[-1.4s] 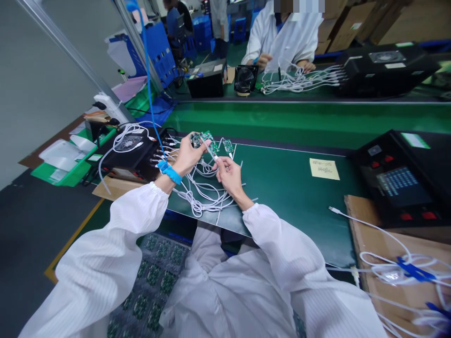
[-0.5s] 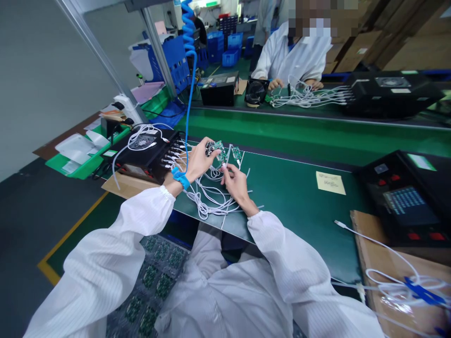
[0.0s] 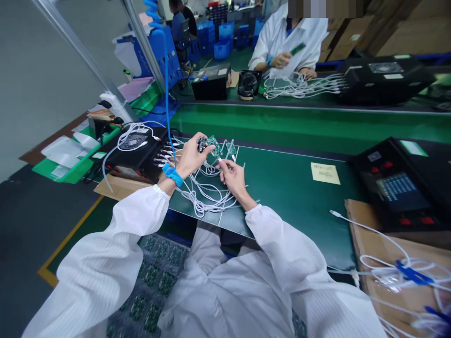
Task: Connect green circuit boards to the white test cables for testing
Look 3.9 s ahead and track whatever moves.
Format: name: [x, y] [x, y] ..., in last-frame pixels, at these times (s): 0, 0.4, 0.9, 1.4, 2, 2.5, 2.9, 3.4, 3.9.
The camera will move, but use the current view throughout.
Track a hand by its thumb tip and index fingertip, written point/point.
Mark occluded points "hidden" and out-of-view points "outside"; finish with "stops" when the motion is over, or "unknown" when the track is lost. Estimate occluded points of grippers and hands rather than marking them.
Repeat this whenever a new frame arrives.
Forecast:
stack of green circuit boards: [204, 144] [203, 144] [212, 151] [213, 155] [216, 156] [217, 157] [217, 155] [222, 158] [221, 155]
white test cable: [218, 163] [219, 163] [228, 159] hidden hidden hidden hidden hidden hidden
left hand: [214, 146]/[208, 142] [216, 145]/[209, 142] [224, 154]/[222, 147] [225, 155]/[223, 153] [226, 156]/[226, 154] [226, 157]/[227, 155] [225, 157]/[227, 154] [227, 159]/[230, 156] [227, 158]/[230, 150]
right hand: [219, 159]/[217, 163] [220, 157]/[218, 154] [231, 154]/[227, 149] [231, 156]/[228, 154] [231, 156]/[228, 155] [232, 155]/[227, 154] [231, 156]/[228, 154] stops

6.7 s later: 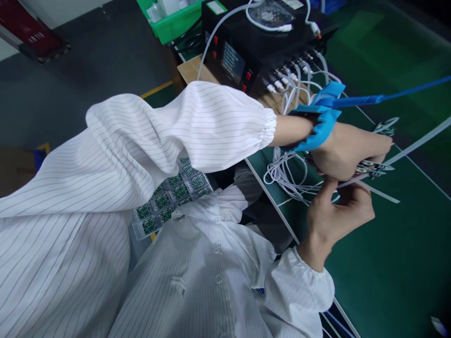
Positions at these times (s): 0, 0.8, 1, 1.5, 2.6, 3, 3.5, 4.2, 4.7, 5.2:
stack of green circuit boards: hidden [344, 167] [337, 171] [338, 171] [339, 170] [344, 156] [342, 155] [335, 164] [330, 171] [340, 162]
green circuit board: hidden hidden hidden hidden hidden hidden [355, 158] [356, 158] [366, 155] [366, 155]
white test cable: hidden hidden hidden hidden hidden [342, 180] [347, 177] [372, 155] stops
right hand: [335, 176]/[329, 174] [357, 217]/[395, 239] [357, 217]/[386, 244] [351, 206]/[359, 230] [338, 196]/[347, 217] [330, 178]/[334, 193] [321, 175]/[359, 173] [329, 183]/[354, 181] [329, 203]/[327, 191] [339, 177]/[326, 177]

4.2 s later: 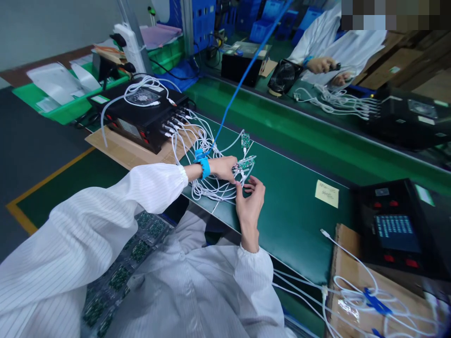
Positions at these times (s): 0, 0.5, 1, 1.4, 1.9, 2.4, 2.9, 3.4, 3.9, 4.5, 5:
stack of green circuit boards: [237, 171] [238, 175] [237, 169] [232, 158] [234, 160] [232, 157] [228, 151] [226, 149] [226, 167] [226, 169] [227, 165]
left hand: [233, 183]/[234, 172] [233, 191]/[236, 178] [238, 181]/[236, 174] [241, 169]/[238, 170] [241, 174]/[237, 167] [237, 166]/[238, 161] [236, 164]/[234, 158] [233, 161]/[234, 156] [228, 176]/[229, 161] [226, 180]/[231, 172] [232, 173]/[239, 167]
right hand: [240, 183]/[250, 176] [248, 195]/[244, 188] [240, 178]/[237, 180] [237, 163]/[242, 163] [241, 163]/[243, 165] [243, 162]/[242, 165] [236, 168]/[241, 163] [238, 164]/[239, 166] [235, 164]/[241, 168] [240, 162]/[243, 167] [242, 163]/[246, 162]

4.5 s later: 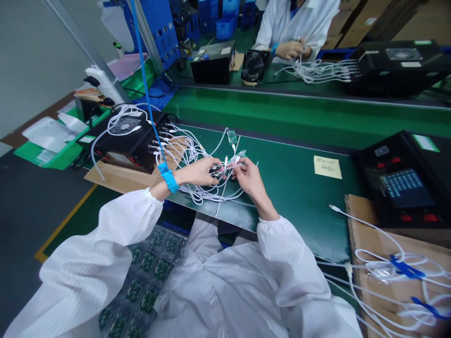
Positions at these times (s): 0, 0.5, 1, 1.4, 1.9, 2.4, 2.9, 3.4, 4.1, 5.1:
stack of green circuit boards: [217, 172] [218, 168] [221, 166] [216, 160] [215, 162] [206, 146] [206, 140] [208, 139] [205, 134] [209, 140]
white test cable: [232, 167] [232, 165] [230, 159] [222, 153] [229, 160] [227, 160] [223, 163] [222, 164] [220, 165] [225, 166]
left hand: [219, 183]/[223, 173] [224, 174]/[230, 167] [226, 172]/[226, 164] [226, 167]/[220, 164] [226, 174]/[225, 164] [217, 142]/[213, 136] [220, 136]/[215, 127] [223, 138]/[218, 127] [225, 142]/[209, 143] [228, 146]/[205, 156]
right hand: [229, 162]/[234, 165] [230, 162]/[235, 160] [227, 163]/[230, 161] [235, 179]/[234, 168] [223, 162]/[226, 163] [224, 162]/[224, 164] [221, 164]/[220, 172] [221, 164]/[219, 173] [219, 167]/[216, 169] [223, 166]/[221, 172]

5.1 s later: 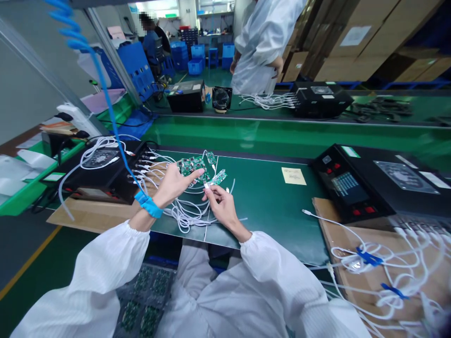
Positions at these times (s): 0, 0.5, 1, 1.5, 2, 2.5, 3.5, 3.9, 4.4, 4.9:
stack of green circuit boards: [189, 166] [187, 167] [196, 169] [197, 169] [195, 174] [198, 177] [193, 169] [184, 169] [212, 200] [218, 207]
white test cable: [207, 188] [207, 187] [208, 187] [212, 184] [206, 179] [206, 178] [210, 183] [208, 189] stops
white test cable: hidden hidden hidden hidden hidden hidden hidden [226, 202] [233, 210] [236, 206]
left hand: [206, 170]/[187, 181] [209, 166]/[198, 174] [216, 171]/[204, 174] [208, 171]/[206, 162] [205, 173]/[207, 169] [205, 174]/[209, 171] [201, 172]/[201, 170] [190, 175]/[189, 171] [214, 211]/[213, 205] [222, 218]/[223, 211]
right hand: [204, 189]/[204, 193] [205, 186]/[203, 190] [204, 188]/[202, 192] [212, 179]/[214, 178] [208, 176]/[203, 172] [209, 175]/[204, 172] [214, 173]/[211, 173] [226, 205]/[229, 198] [232, 213]/[230, 204] [232, 210]/[242, 198]

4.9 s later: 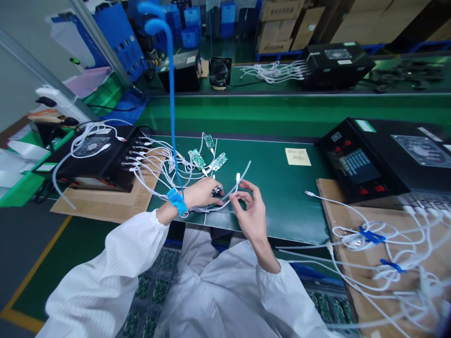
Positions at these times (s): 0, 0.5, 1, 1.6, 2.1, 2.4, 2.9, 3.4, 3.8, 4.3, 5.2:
stack of green circuit boards: [217, 192] [212, 186] [211, 180] [213, 184] [202, 174] [184, 169] [185, 170] [175, 170] [163, 171] [163, 165] [172, 192]
white test cable: [235, 190] [244, 205] [240, 217] [230, 224] [225, 227] [218, 217] stops
white test cable: hidden hidden hidden hidden [212, 189] [212, 189] [212, 189] [212, 189] [210, 187] [215, 190] [216, 199]
left hand: [221, 202]/[222, 195] [215, 194]/[216, 193] [210, 190]/[215, 182] [217, 195]/[218, 182] [212, 183]/[212, 174] [189, 179]/[186, 176] [191, 176]/[187, 174] unknown
right hand: [231, 194]/[241, 181] [237, 211]/[248, 197] [237, 217]/[237, 219] [231, 216]/[237, 224] [230, 218]/[229, 202] [222, 208]/[227, 191] [219, 193]/[224, 191] [221, 193]/[224, 193] [209, 183]/[214, 174] [219, 191]/[212, 189] [219, 197]/[218, 197]

